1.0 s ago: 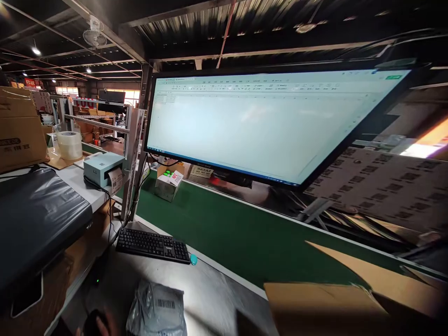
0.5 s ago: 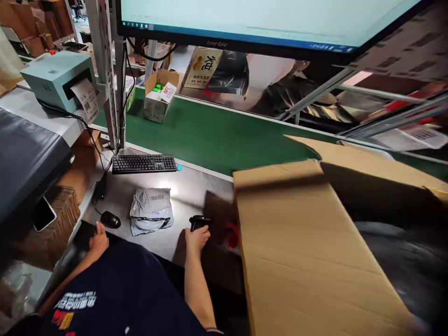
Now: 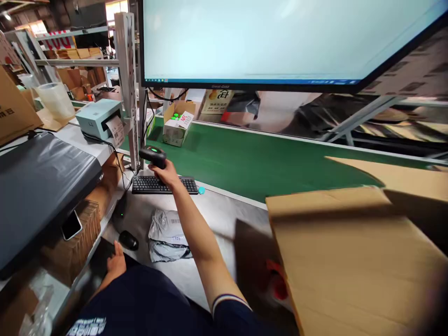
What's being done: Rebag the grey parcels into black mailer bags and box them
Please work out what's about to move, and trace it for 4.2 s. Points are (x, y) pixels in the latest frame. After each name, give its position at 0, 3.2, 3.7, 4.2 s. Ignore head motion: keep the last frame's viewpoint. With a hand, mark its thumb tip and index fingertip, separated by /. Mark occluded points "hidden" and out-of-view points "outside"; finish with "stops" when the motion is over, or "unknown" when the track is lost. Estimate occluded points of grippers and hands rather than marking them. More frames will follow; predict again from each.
black handheld barcode scanner: (153, 157) hidden hidden (210, 237)

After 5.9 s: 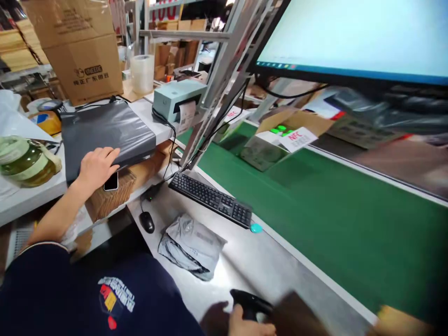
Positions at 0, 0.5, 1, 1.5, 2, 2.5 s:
black handheld barcode scanner: (249, 303) (258, 321) (258, 321) hidden hidden hidden
grey plastic parcel with barcode: (191, 245) (182, 234) (183, 231) (224, 307) (211, 293) (228, 293)
black mailer bag: (109, 133) (116, 139) (200, 142) (220, 210) (238, 259) (244, 260)
left hand: (117, 164)/(120, 153) (105, 128)/(99, 131) (242, 169)/(223, 165) (291, 277)/(280, 275) (278, 309)/(272, 308) (276, 297)/(275, 295)
right hand: (236, 302)/(266, 314) (199, 246)/(204, 251) (204, 245)/(206, 246) outside (241, 332)/(254, 326) (240, 316)/(250, 312)

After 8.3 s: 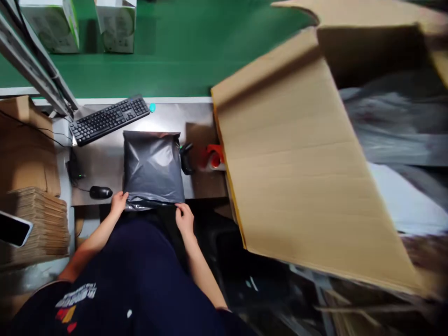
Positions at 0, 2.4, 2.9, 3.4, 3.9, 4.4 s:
left hand: (130, 192)/(125, 199) (125, 216)/(122, 215) (117, 223)/(116, 225) (103, 229)/(106, 211) (114, 209)/(130, 200) (117, 182)/(120, 186)
right hand: (178, 204)/(178, 205) (211, 220)/(206, 223) (272, 275)/(267, 272) (243, 256)/(238, 264) (182, 203)/(170, 198) (184, 185)/(180, 186)

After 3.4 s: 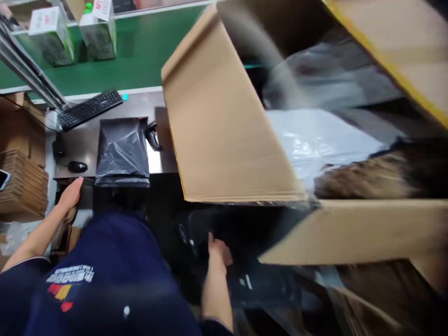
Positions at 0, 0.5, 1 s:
black mailer bag: (123, 151) (123, 149) (113, 142)
left hand: (77, 193)/(82, 180) (92, 182)/(107, 175) (91, 155)/(94, 159)
right hand: (209, 227)/(206, 237) (152, 178)/(141, 174) (143, 153)/(144, 157)

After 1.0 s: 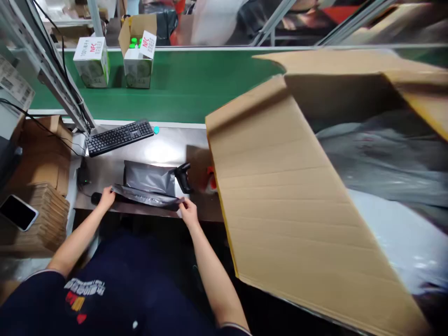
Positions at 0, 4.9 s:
left hand: (117, 188)/(119, 193) (183, 223)/(207, 220)

